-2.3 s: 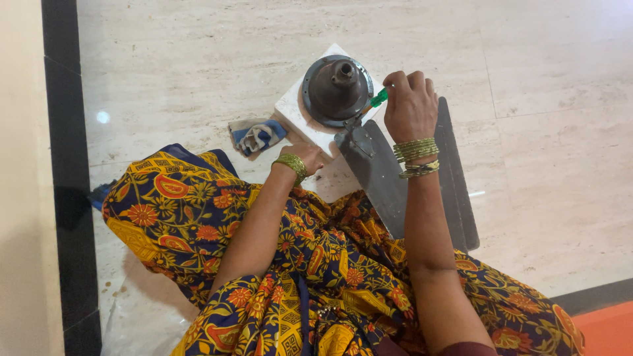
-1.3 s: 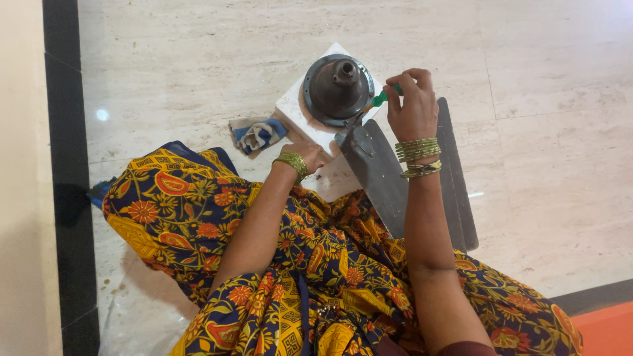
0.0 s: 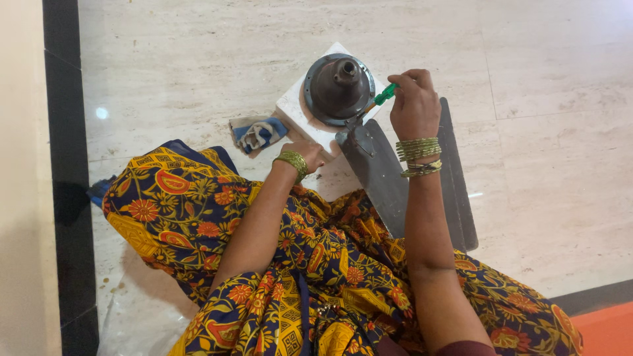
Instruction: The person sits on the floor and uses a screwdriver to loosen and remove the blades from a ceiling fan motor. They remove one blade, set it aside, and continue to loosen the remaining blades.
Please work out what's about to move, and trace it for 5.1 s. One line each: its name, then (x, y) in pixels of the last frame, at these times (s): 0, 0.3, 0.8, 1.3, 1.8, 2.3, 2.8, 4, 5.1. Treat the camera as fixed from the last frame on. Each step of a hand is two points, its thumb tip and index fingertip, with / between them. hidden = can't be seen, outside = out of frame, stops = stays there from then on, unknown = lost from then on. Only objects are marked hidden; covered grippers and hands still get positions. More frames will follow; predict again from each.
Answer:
green-handled screwdriver: (380, 100) (379, 99) (377, 100) (380, 101) (380, 100) (380, 100) (380, 98) (385, 99) (422, 166)
small metal screw: hidden hidden hidden hidden hidden hidden hidden (357, 120) (318, 175)
right hand: (400, 90)/(395, 78) (390, 88)/(394, 78) (386, 85)/(390, 79) (391, 86)/(393, 77) (395, 91)/(398, 70) (390, 87)/(392, 81) (397, 90)/(398, 74) (406, 93)/(404, 75) (369, 103)/(380, 105)

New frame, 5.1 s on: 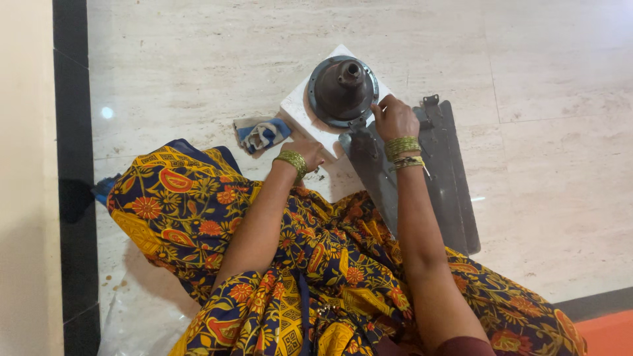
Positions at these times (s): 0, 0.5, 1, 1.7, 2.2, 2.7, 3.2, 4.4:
green-handled screwdriver: (424, 167) (410, 161) (409, 163) (406, 165) (363, 171) (384, 173) (382, 103) (376, 104)
left hand: (321, 161)/(318, 150) (319, 161)/(313, 152) (318, 161)/(316, 151) (318, 162)/(314, 150) (307, 148)/(302, 140) (310, 149)/(305, 137) stops
right hand: (372, 104)/(383, 106) (362, 115)/(369, 116) (365, 117)/(366, 117) (359, 116)/(365, 117) (322, 162)/(324, 163) (329, 138)/(322, 127) (392, 84)/(398, 78) (380, 95)/(395, 77)

